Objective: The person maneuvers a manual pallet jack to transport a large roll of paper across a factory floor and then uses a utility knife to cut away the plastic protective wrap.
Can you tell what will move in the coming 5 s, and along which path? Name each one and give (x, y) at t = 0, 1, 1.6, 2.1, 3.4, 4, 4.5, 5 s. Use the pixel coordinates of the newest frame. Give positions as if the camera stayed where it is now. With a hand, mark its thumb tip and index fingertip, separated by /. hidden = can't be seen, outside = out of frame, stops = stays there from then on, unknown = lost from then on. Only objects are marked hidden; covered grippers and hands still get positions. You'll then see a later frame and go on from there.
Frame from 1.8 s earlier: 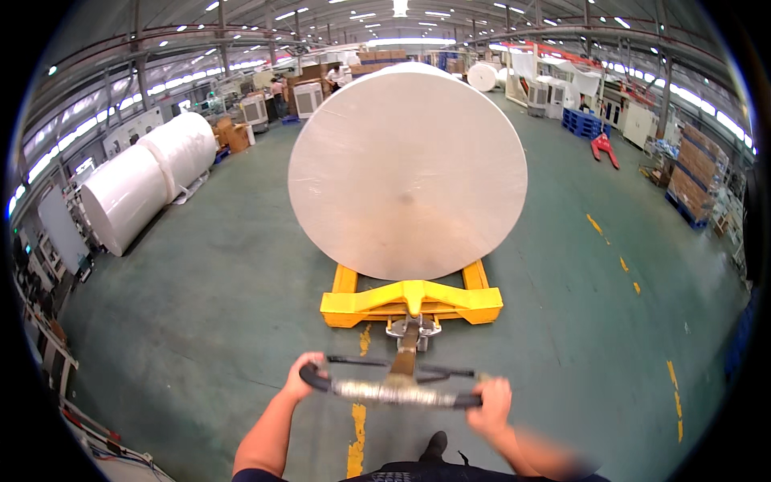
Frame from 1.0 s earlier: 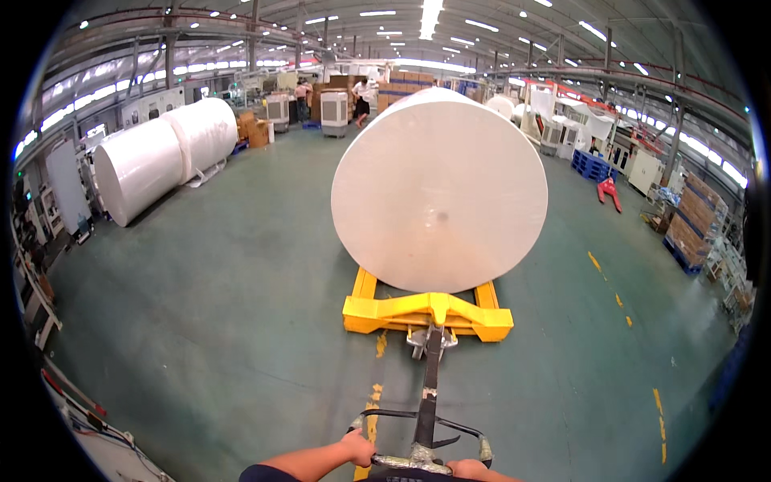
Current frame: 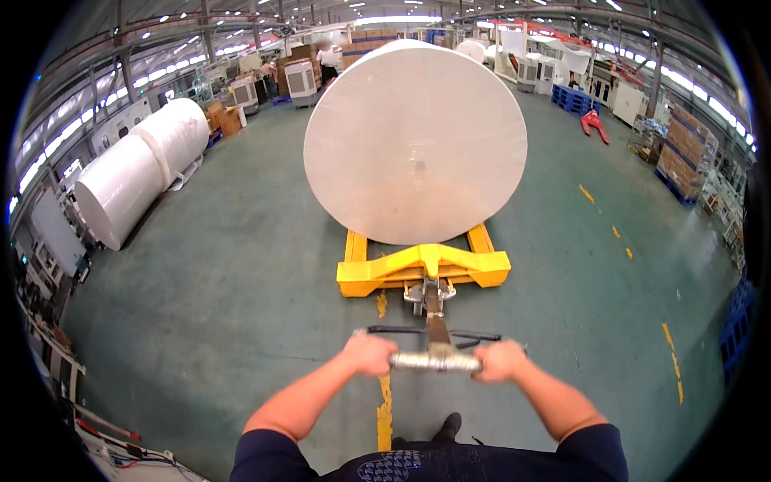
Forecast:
yellow manual pallet jack: (428, 263) (426, 264) (437, 262) (424, 263) (413, 259) (408, 261) (414, 263) (415, 257)
large plastic-wrapped paper roll: (416, 146) (414, 146) (427, 143) (411, 147) (398, 142) (391, 144) (398, 148) (398, 142)
left hand: (382, 367)/(388, 358) (390, 441)/(390, 432) (390, 446)/(391, 441) (391, 396)/(399, 385) (399, 378)/(405, 367) (400, 350)/(403, 341) (396, 413)/(400, 403) (389, 448)/(395, 441)
right hand: (476, 377)/(482, 363) (466, 445)/(466, 433) (468, 450)/(467, 438) (485, 404)/(481, 389) (492, 382)/(489, 370) (495, 361)/(492, 352) (481, 417)/(480, 405) (466, 447)/(466, 441)

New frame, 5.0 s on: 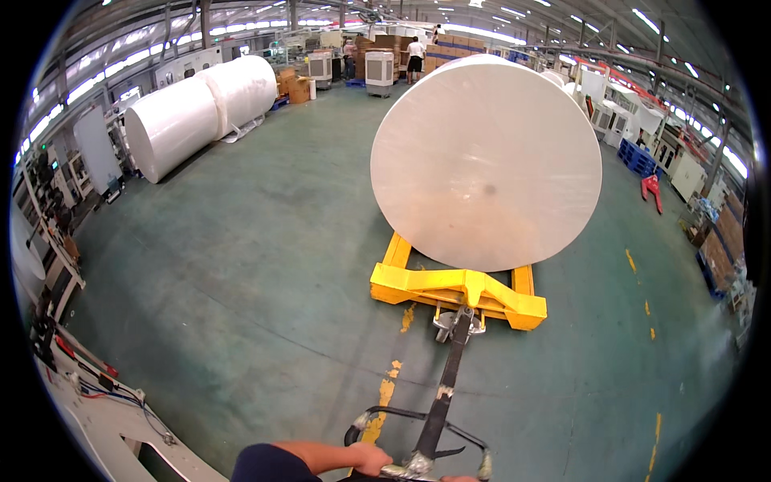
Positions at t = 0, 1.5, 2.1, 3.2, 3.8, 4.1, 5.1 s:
yellow manual pallet jack: (469, 289) (470, 288) (469, 290) (466, 293) (473, 294) (463, 303) (394, 272)
large plastic-wrapped paper roll: (485, 166) (486, 169) (485, 171) (481, 171) (490, 173) (481, 180) (403, 154)
left hand: (379, 470)/(386, 465) (383, 476)/(384, 465) (434, 399)/(433, 384) (408, 447)/(408, 432) (371, 481)/(374, 471) (445, 375)/(440, 355) (376, 330)/(388, 316)
right hand: outside/(453, 481) outside (520, 422)/(524, 408) (485, 470)/(488, 457) outside (532, 374)/(530, 376) (467, 371)/(468, 384)

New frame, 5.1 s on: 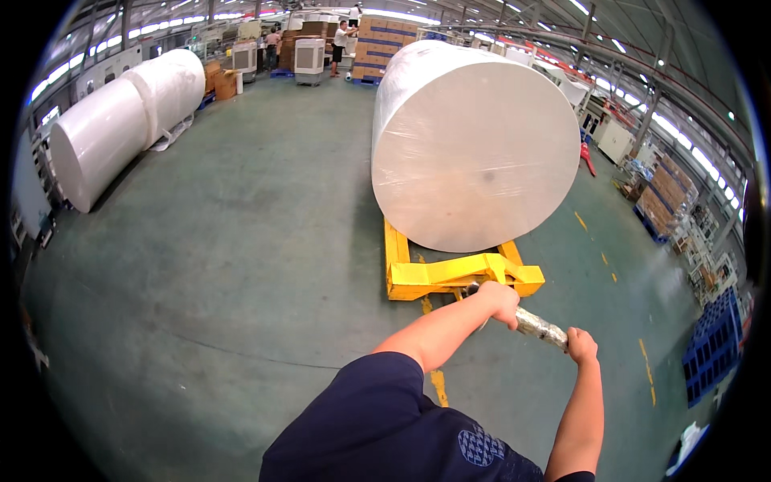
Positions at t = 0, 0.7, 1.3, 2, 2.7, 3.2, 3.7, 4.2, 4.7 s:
yellow manual pallet jack: (484, 270) (456, 241) (431, 220) (414, 177) (353, 154) (268, 117) (213, 112) (179, 99) (179, 77)
large plastic-wrapped paper roll: (475, 153) (441, 119) (424, 102) (425, 79) (398, 47) (330, 28) (272, 29) (229, 29) (225, 23)
left hand: (510, 327)/(505, 311) (458, 290)/(462, 278) (426, 254)/(436, 246) (380, 207)/(396, 205) (322, 139)/(340, 137) (270, 109)/(286, 106) (237, 100)/(249, 96) (201, 94)/(212, 90) (191, 81)/(198, 79)
right hand: (573, 329)/(568, 340) (534, 320)/(531, 333) (505, 299)/(505, 316) (438, 258)/(441, 280) (324, 154)/(324, 175) (247, 119)/(248, 133) (201, 101)/(202, 113) (170, 98)/(170, 107) (164, 86)/(162, 94)

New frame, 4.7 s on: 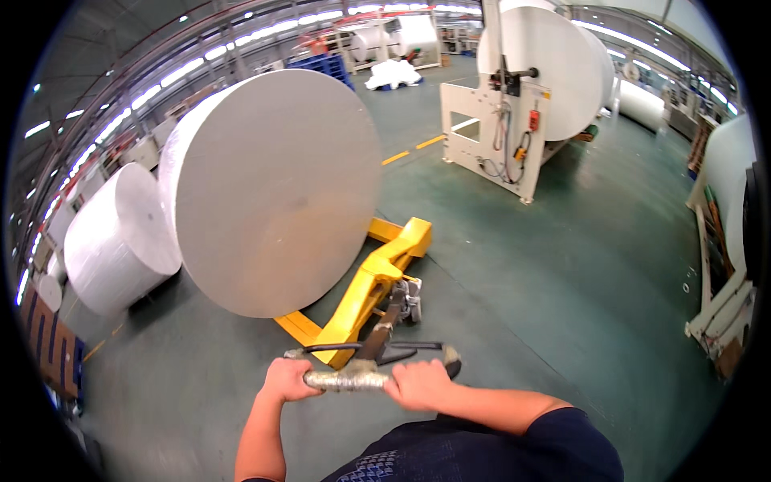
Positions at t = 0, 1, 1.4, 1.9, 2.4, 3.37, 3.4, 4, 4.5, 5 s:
yellow manual pallet jack: (376, 275) (364, 303) (370, 299) (370, 331) (384, 331) (422, 356) (423, 358) (448, 389) (460, 406) (456, 402)
large plastic-wrapped paper roll: (275, 193) (362, 134) (370, 142) (398, 146) (468, 150) (603, 198) (607, 203) (626, 205) (559, 210) (350, 225)
left hand: (320, 388)/(306, 377) (268, 331)/(258, 315) (264, 344)/(255, 329) (345, 366)/(338, 352) (460, 419)/(447, 404) (614, 437)/(624, 427) (618, 438)/(627, 430) (626, 428)/(599, 471) outside (498, 456)/(452, 475)
right hand: (389, 385)/(402, 380) (462, 264)/(436, 255) (461, 257)/(456, 266) (503, 230)/(498, 244) (541, 241)/(537, 256) (630, 257)/(625, 272) (632, 259)/(627, 274) (631, 247)/(627, 266) (606, 237)/(599, 265) (620, 329)/(618, 313)

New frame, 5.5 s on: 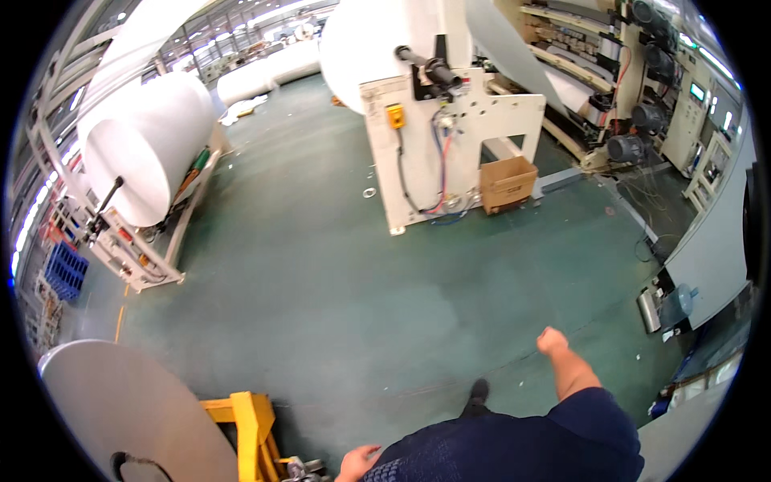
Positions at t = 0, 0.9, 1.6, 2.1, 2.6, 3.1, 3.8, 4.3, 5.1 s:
yellow utility knife: hidden hidden hidden hidden hidden (485, 198) (498, 219) (497, 329) outside
left hand: (371, 454)/(367, 447) (467, 191)/(463, 191) (505, 107)/(503, 98) (501, 101)/(498, 100) (505, 104)/(502, 103) (502, 108)/(501, 104) (493, 229)/(488, 234) (500, 337)/(490, 335) outside
right hand: (537, 344)/(541, 341) (543, 261)/(544, 266) (523, 182)/(522, 186) (490, 202)/(490, 206) (479, 208)/(479, 211) (492, 203)/(492, 204) (511, 220)/(510, 225) (500, 317)/(503, 311) outside

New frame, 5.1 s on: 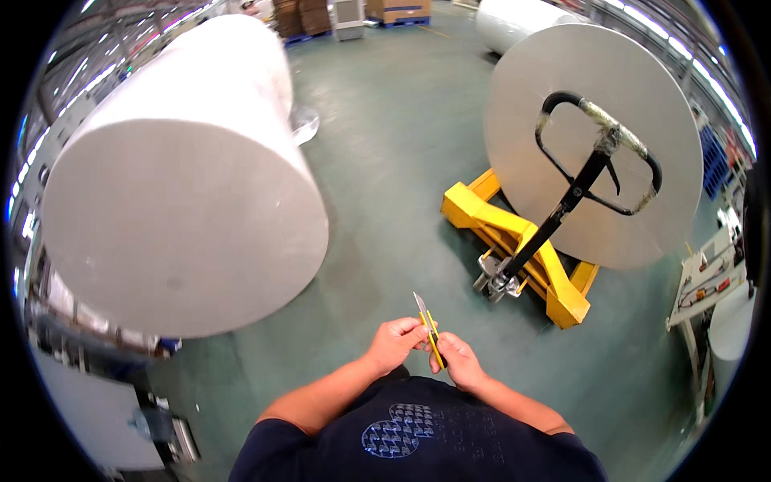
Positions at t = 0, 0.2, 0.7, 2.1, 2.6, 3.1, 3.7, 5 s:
yellow utility knife: (430, 333) (443, 243) (476, 144) (649, 254) (636, 235) (530, 132) (557, 157) (532, 210)
left hand: (426, 328)/(434, 325) (442, 244)/(447, 248) (435, 157)/(436, 164) unknown
right hand: (439, 339)/(431, 351) (451, 249)/(441, 262) (478, 150)/(472, 156) (647, 252)/(645, 253) (633, 232)/(634, 235) (529, 128)/(532, 136) (546, 150)/(546, 155) (533, 210)/(531, 208)

